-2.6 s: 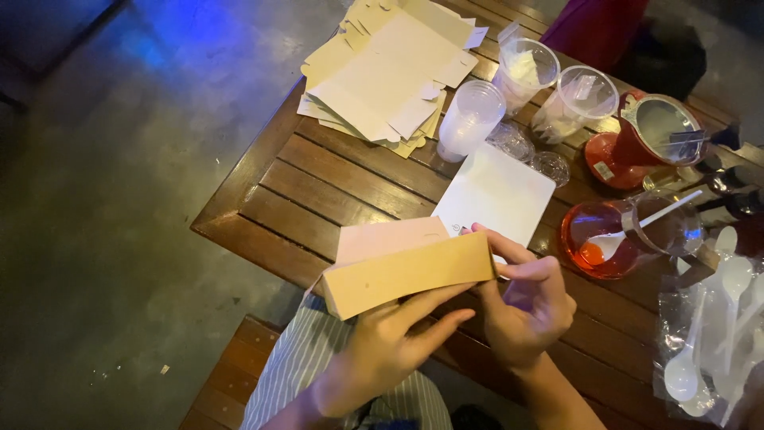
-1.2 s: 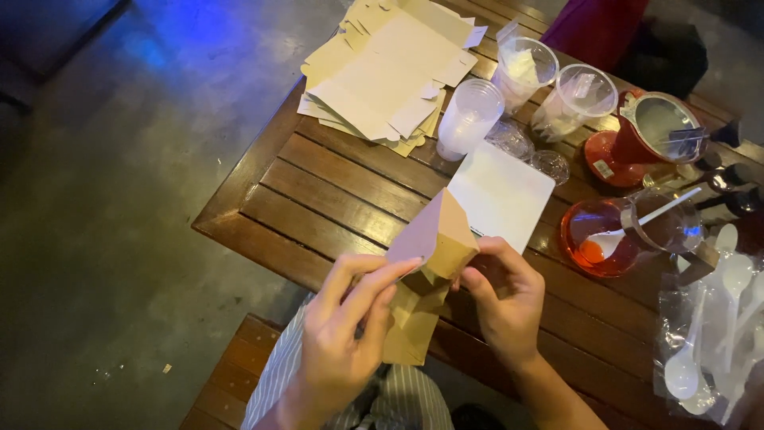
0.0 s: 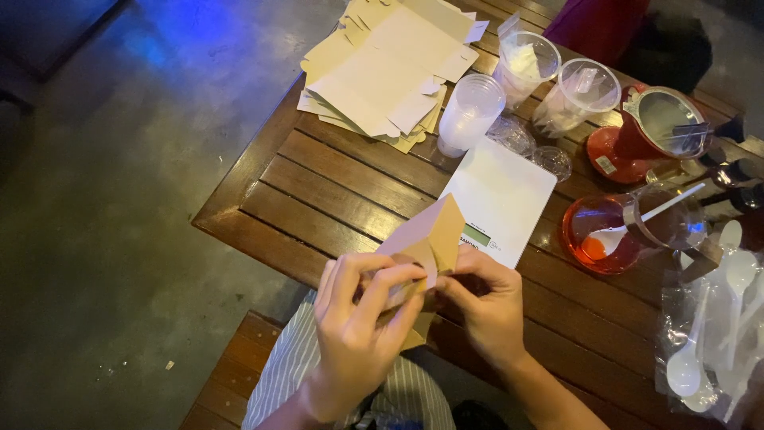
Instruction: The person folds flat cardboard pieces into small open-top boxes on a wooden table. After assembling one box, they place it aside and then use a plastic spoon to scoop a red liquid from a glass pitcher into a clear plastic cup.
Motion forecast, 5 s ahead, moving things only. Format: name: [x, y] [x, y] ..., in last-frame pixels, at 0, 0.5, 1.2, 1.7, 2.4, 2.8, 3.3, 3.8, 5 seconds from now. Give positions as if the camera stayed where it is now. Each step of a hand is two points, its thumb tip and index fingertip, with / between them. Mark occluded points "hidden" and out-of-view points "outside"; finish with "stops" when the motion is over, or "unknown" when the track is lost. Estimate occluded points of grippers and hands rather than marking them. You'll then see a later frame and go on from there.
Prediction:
brown cardboard clamshell box: [418, 263] [418, 262] [426, 256] [427, 258] [446, 267] [460, 274] [459, 283] [402, 254] [390, 245]
left hand: [423, 276]/[417, 274] [424, 279]/[415, 287] [430, 283]/[427, 284] [435, 295]/[429, 282] [434, 308]/[456, 300] [431, 307]/[454, 302] [407, 285]/[425, 266] [329, 213]/[342, 173] [355, 248]/[357, 232]
right hand: [437, 278]/[436, 279] [433, 281]/[435, 284] [440, 283]/[436, 267] [437, 284]/[438, 269] [446, 307]/[445, 288] [446, 300]/[442, 288] [432, 297]/[435, 272] [390, 289]/[377, 260] [380, 288]/[379, 263]

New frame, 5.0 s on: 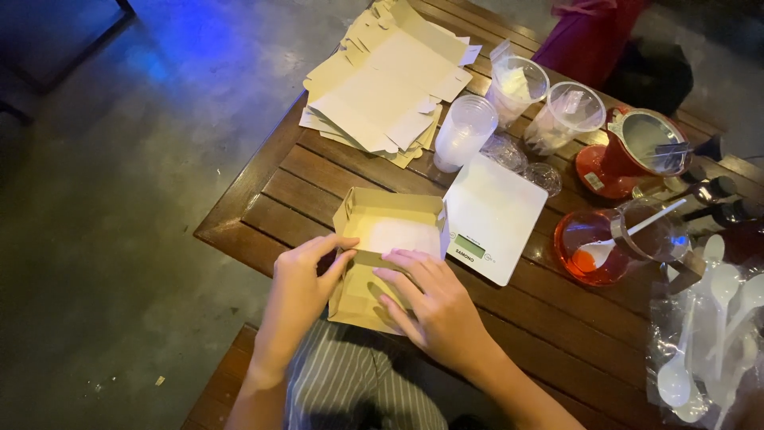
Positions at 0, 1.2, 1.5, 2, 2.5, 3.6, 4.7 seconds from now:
brown cardboard clamshell box: [388, 257] [322, 195] stops
white digital kitchen scale: [491, 217] [491, 217] [491, 217] [489, 213] [505, 217] [456, 246] [462, 253]
stack of clear plastic cups: [464, 133] [464, 133] [464, 133] [464, 133] [464, 133] [452, 125] [517, 193]
left hand: [354, 259]/[356, 243] [275, 175]/[288, 155] [267, 184]/[279, 156] [317, 176]/[326, 153] [515, 178]/[526, 168] [475, 164]/[465, 162] [483, 211]/[529, 150]
right hand: [378, 297]/[377, 273] [380, 294]/[382, 271] [380, 294]/[380, 271] [432, 256]/[447, 210] [453, 252]/[466, 212] [396, 303]/[425, 252] [509, 209]/[556, 167]

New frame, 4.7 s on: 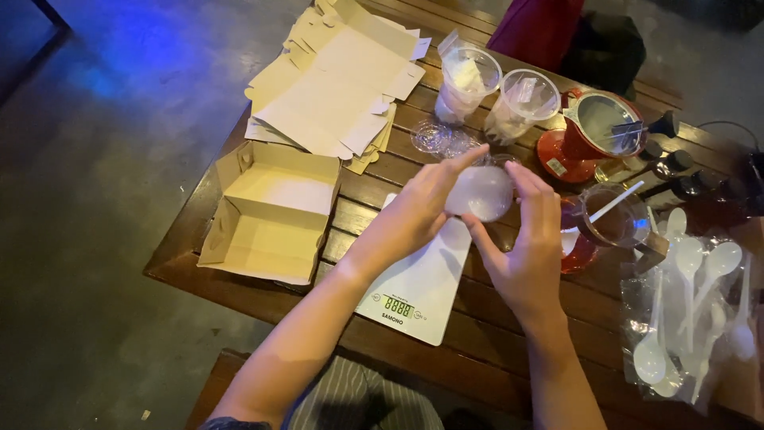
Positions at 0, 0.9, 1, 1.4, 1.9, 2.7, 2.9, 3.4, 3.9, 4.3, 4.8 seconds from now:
stack of clear plastic cups: [475, 193] [452, 170] [442, 166] stops
single clear plastic cup: hidden [482, 234] [448, 253] [425, 258] [414, 268] [414, 268] [414, 268] [414, 268] [388, 271] [418, 278] [424, 275]
glass pitcher of red liquid: [593, 227] [593, 227] [593, 227] [593, 227] [593, 227] [570, 239] [550, 246] [488, 254] stops
white plastic spoon: [593, 216] [593, 216] [593, 216] [593, 216] [593, 216] [575, 234] [553, 241] [500, 247] [504, 239] [501, 229] [500, 231]
left hand: [445, 214]/[481, 150] [465, 196]/[448, 132] [463, 182]/[435, 120] [453, 193]/[408, 95] [446, 258]/[425, 186] [413, 303]/[392, 227] [406, 311]/[383, 235] [390, 307]/[367, 234] [406, 287]/[384, 242] [433, 292]/[404, 254] [437, 290]/[415, 248]
right hand: [468, 213]/[510, 165] [449, 246]/[490, 199] [431, 255]/[455, 209] [408, 275]/[420, 230] [604, 199]/[618, 187] [558, 244]/[625, 175] [539, 257]/[596, 180] [469, 274]/[532, 183] [539, 214]/[533, 205] [537, 219]/[531, 218] [533, 217]/[522, 218]

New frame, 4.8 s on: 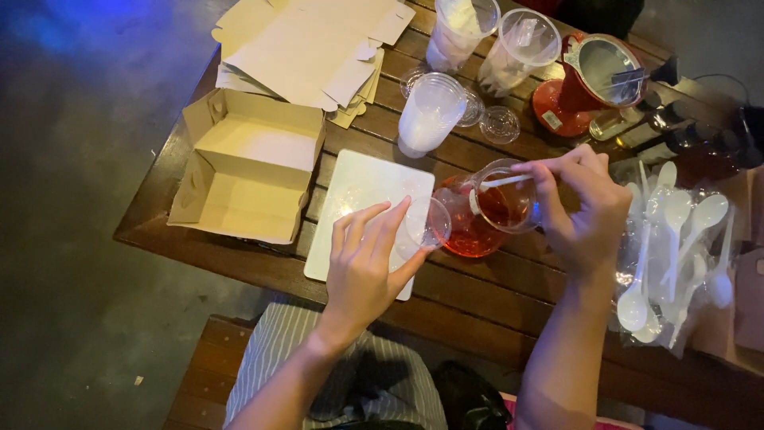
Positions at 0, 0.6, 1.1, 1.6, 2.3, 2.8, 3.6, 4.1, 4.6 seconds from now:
white plastic spoon: [498, 183] [482, 204] [487, 212] [492, 208] [535, 190] [480, 202] [489, 192] [541, 191] [513, 189]
left hand: [431, 246]/[408, 203] [432, 248]/[405, 209] [431, 249]/[406, 208] [431, 250]/[406, 208] [436, 263]/[411, 215] [427, 255]/[402, 210] [426, 252]/[406, 208] stops
right hand: [533, 168]/[520, 170] [513, 193]/[503, 195] [517, 200]/[509, 198] [528, 188]/[517, 193] [626, 155]/[607, 162] [565, 185]/[545, 186] [522, 185]/[516, 179] [628, 152]/[608, 162] [609, 162]/[587, 170]

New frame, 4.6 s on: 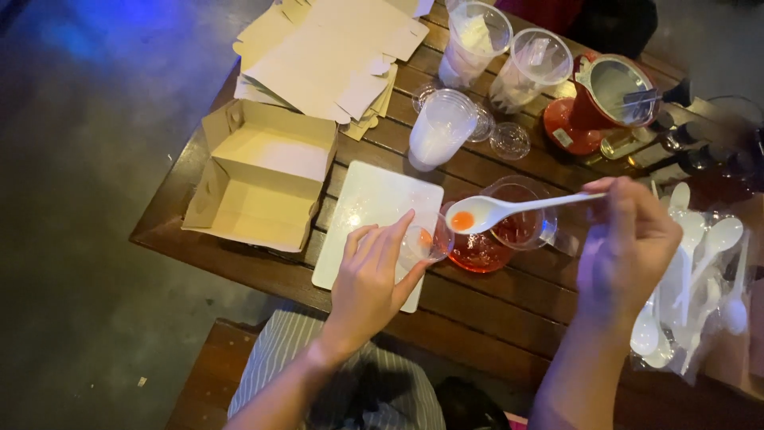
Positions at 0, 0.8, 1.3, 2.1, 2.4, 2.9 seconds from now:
white plastic spoon: [522, 205] [529, 202] [515, 221] [510, 210] [504, 209] [515, 200]
right hand: [620, 182]/[597, 188] [571, 192]/[563, 192] [586, 186]/[569, 193] [600, 181]/[576, 188] [599, 201]/[581, 204] [550, 193]/[545, 190]

